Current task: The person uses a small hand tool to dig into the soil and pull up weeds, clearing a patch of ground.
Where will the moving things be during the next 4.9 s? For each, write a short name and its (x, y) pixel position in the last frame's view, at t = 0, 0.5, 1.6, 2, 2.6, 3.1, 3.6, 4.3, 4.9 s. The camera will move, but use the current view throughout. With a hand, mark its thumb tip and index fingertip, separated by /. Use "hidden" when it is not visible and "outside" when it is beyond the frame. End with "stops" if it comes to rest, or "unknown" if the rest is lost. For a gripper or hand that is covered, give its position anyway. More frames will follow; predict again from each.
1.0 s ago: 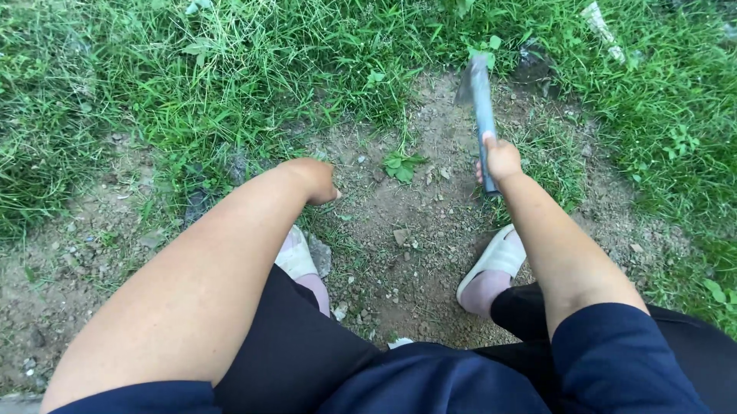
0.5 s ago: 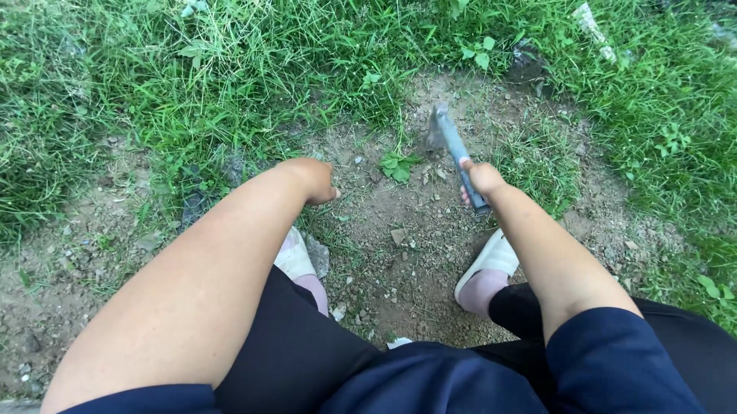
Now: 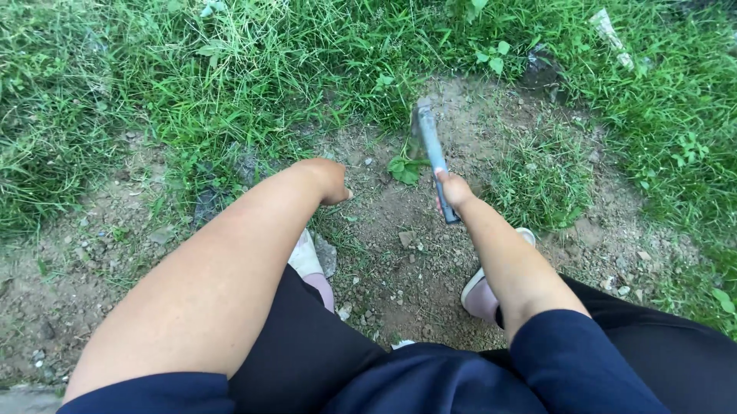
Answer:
small grey metal hand hoe: (433, 149) (443, 117) (497, 172) (422, 187) (519, 189) (500, 189) (606, 140) (589, 103) (600, 113)
broad-leaved weed with long stem: (404, 168) (404, 168) (447, 156) stops
left hand: (349, 197)/(333, 180) (346, 193)/(331, 178) (335, 197)/(324, 176) (342, 195)/(328, 180) (342, 193)/(328, 177) (345, 181)/(330, 168) (341, 189)/(327, 172) (288, 147)/(271, 112) (385, 133)/(377, 97)
right hand: (438, 169)/(436, 182) (446, 148)/(441, 160) (525, 200)/(522, 178) (456, 216)/(449, 192) (548, 217)/(547, 194) (525, 214)/(532, 196) (627, 159)/(609, 170) (587, 137)/(586, 135) (591, 158)/(593, 152)

